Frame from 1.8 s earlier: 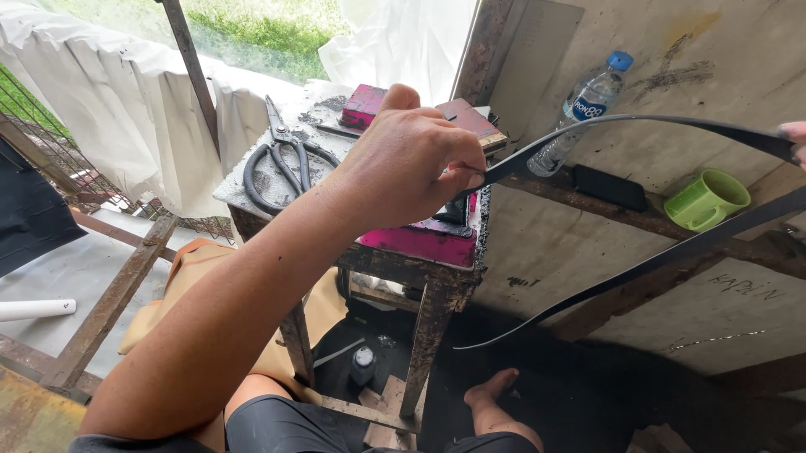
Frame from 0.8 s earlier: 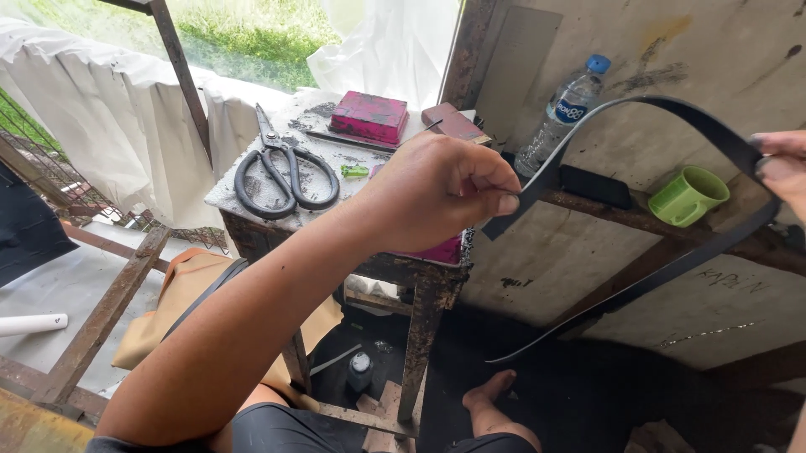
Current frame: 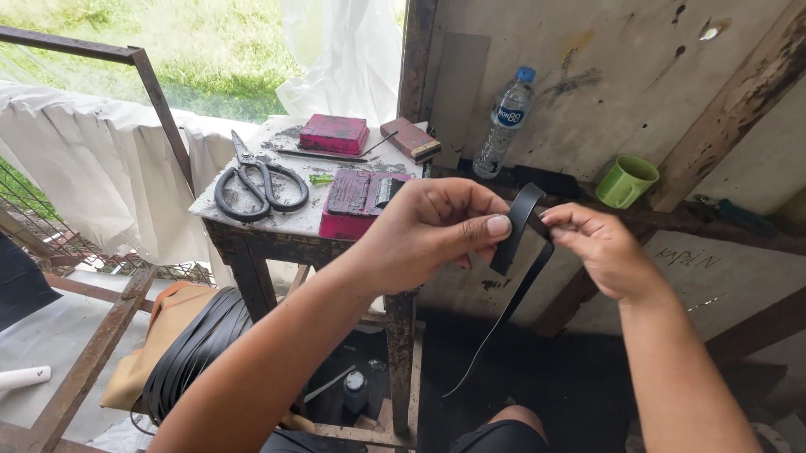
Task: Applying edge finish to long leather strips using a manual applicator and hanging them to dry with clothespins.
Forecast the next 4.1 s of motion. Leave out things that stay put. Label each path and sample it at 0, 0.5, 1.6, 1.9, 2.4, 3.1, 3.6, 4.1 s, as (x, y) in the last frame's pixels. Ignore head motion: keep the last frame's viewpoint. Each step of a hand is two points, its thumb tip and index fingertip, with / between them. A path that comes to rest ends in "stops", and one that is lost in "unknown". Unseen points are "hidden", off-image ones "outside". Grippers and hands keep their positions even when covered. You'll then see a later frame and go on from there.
long black leather strip: (542, 255) (526, 247) (594, 104) (590, 109) (598, 119) (616, 186) (722, 184) (786, 141)
left hand: (503, 227)/(509, 222) (526, 208)/(527, 209) (590, 102)/(593, 119) (585, 107)/(590, 122) (594, 111)/(598, 132) (615, 177)/(606, 192) (704, 160)/(689, 170) (726, 140)/(708, 142)
right hand: (553, 231)/(541, 224) (528, 256)/(518, 251) (649, 185)/(685, 112) (657, 184)/(695, 102) (735, 149)/(716, 90) (745, 79)/outside (773, 88)/(753, 83) outside

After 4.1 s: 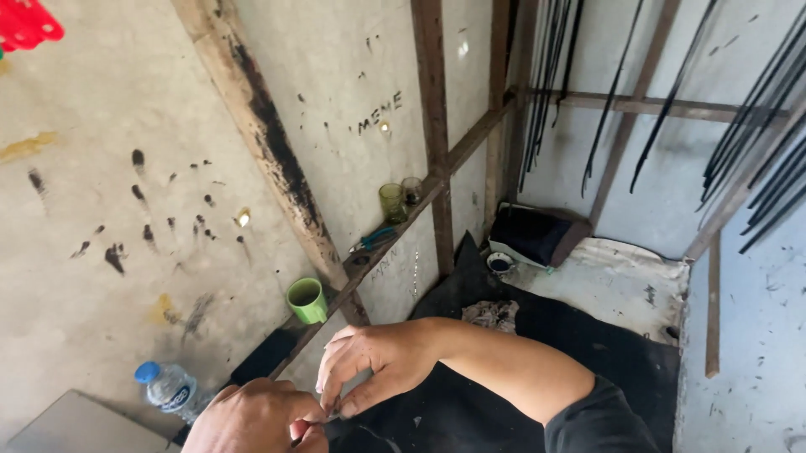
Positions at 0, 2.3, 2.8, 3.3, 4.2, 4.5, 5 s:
long black leather strip: (330, 419) (650, 151) (660, 99) (663, 47) outside outside outside
right hand: (349, 410)/(328, 412) (673, 84)/(669, 81) (693, 31)/(691, 28) outside outside outside outside

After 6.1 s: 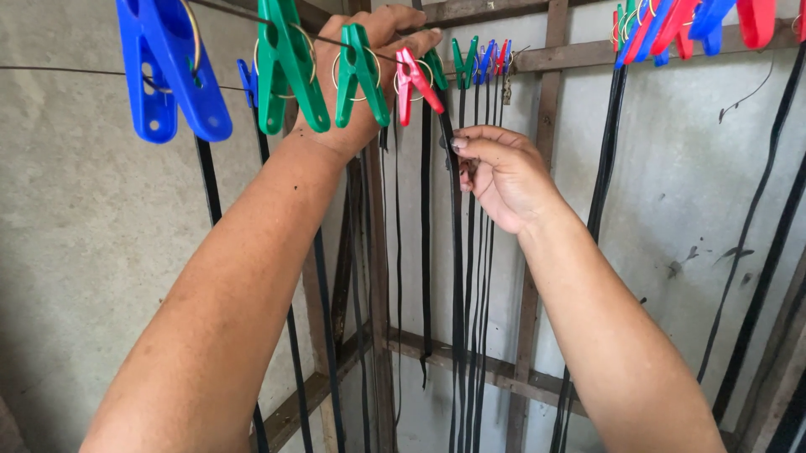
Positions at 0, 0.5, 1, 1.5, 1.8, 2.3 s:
long black leather strip: (458, 283) (436, 272) (418, 275) (423, 275) stops
green plastic clothespin: (435, 69) (433, 52) (428, 56) (426, 59) stops
left hand: (419, 59)/(435, 30) (404, 43)/(419, 5) (420, 49)/(425, 19) (420, 45)/(427, 24) (428, 47)/(413, 34) (423, 42)/(412, 48)
right hand: (456, 148)/(457, 137) (454, 167)/(447, 155) (463, 261)/(431, 251) (470, 332)/(427, 324) (470, 345)/(431, 337) (470, 361)/(433, 357)

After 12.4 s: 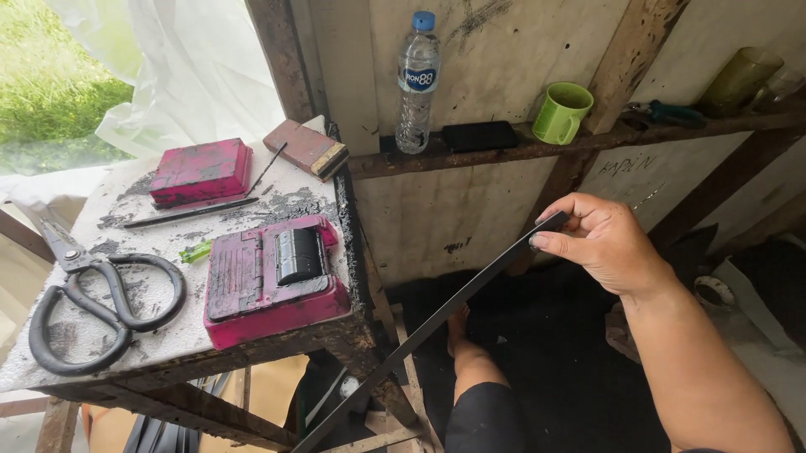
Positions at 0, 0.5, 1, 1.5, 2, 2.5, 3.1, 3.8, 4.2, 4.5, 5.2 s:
long black leather strip: (422, 333) (383, 423) outside outside (331, 444) (130, 422) outside outside outside outside outside
right hand: (536, 242)/(540, 224) (570, 272)/(563, 262) outside/(401, 450) outside (341, 400)/(325, 393) (395, 272)/(378, 254) (301, 236)/(286, 211) (281, 230)/(278, 217) (275, 230)/(259, 209) (274, 231)/(254, 204) (264, 236)/(241, 233)

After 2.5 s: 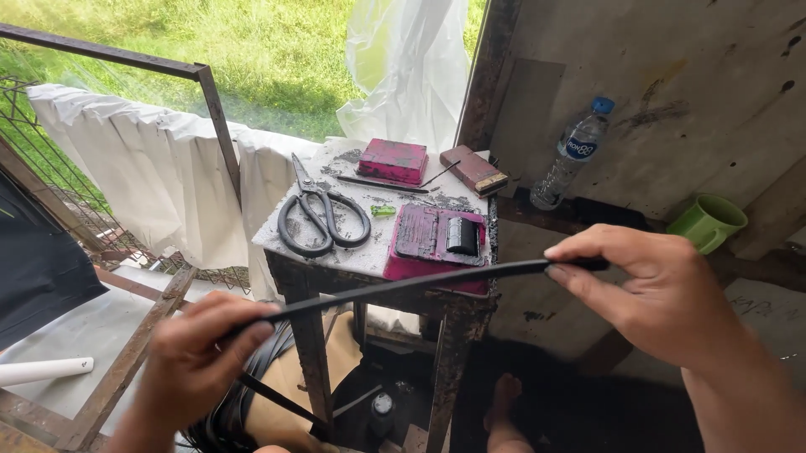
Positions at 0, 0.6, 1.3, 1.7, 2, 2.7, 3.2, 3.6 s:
long black leather strip: (340, 298) (276, 114) (305, 126) (283, 116) (254, 117) (216, 164) (357, 188) (378, 205)
left hand: (269, 331)/(276, 309) (245, 134)/(237, 116) (283, 130)/(281, 114) (256, 125)/(251, 106) (227, 125)/(219, 100) (199, 177)/(203, 154) (361, 205)/(368, 181) (371, 201)/(370, 202)
right hand: (558, 276)/(551, 257) (486, 226)/(485, 204) (469, 217)/(472, 207) (467, 215)/(466, 195) (464, 216)/(461, 191) (454, 217)/(441, 209) (457, 220)/(440, 213) (463, 219)/(447, 215)

